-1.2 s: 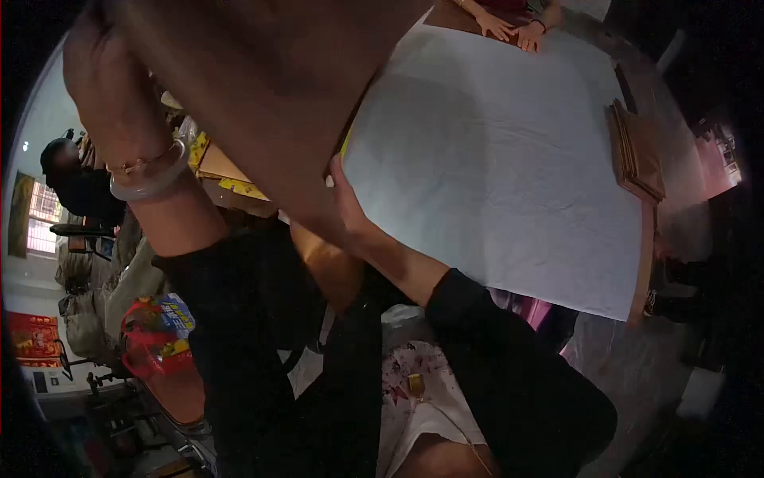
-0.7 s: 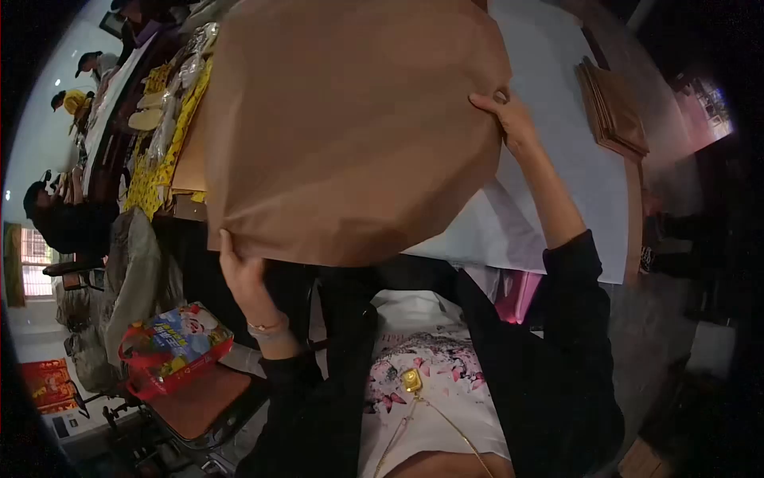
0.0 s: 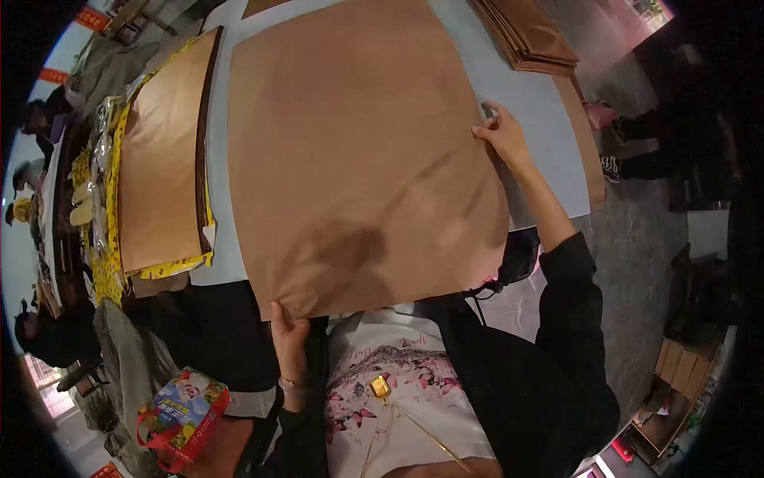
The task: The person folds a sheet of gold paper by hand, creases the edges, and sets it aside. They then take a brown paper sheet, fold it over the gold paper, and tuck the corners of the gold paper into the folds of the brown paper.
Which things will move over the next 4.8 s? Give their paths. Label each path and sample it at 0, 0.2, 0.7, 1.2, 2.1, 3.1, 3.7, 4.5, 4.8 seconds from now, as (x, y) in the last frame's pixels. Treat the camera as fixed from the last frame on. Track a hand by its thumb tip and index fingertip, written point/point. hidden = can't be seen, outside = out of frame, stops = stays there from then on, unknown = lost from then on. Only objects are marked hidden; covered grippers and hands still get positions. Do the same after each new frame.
gold paper sheet with brown back: (358, 143) (353, 140) (342, 145) (338, 134) (335, 120) (345, 162) (351, 171) (343, 174) (328, 136)
left hand: (298, 314)/(285, 289) (301, 315)/(283, 289) (275, 304)/(287, 293) (277, 307)/(290, 296) (283, 308)/(300, 308) (265, 313)/(279, 299) (263, 306)/(274, 295) (258, 319)/(267, 307) (257, 310)/(218, 283)
right hand: (471, 130)/(488, 103) (478, 127)/(492, 104) (334, 178)/(320, 151) (295, 200)/(275, 186) (265, 178)/(246, 179) (375, 52)/(373, 32) (375, 210)/(371, 177) (486, 239)/(470, 231) (505, 223)/(495, 213)

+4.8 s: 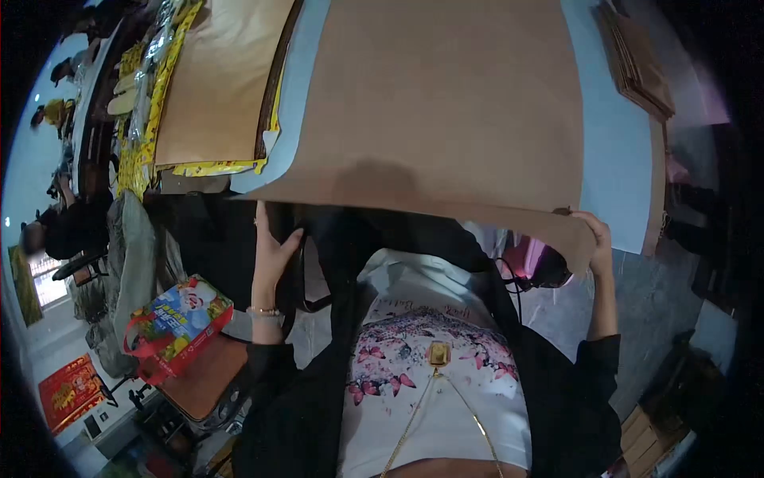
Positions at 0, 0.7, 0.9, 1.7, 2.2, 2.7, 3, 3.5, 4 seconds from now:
gold paper sheet with brown back: (442, 78) (453, 101) (452, 96) (454, 90) (445, 110) (459, 104) (458, 100) (461, 89) (460, 93)
left hand: (300, 234)/(265, 195) (309, 131)/(313, 126) (326, 119)/(321, 117) (316, 143)/(316, 147) (301, 153)/(306, 158) (315, 145)/(316, 153) (309, 146)/(309, 150) (305, 149)/(306, 145) (304, 159)/(297, 151)
right hand: (575, 230)/(568, 217) (596, 154)/(585, 153) (602, 134)/(587, 141) (591, 139)/(584, 148) (591, 184)/(589, 201) (596, 159)/(589, 165) (594, 169)/(585, 177) (590, 170)/(587, 177) (588, 173)/(585, 181)

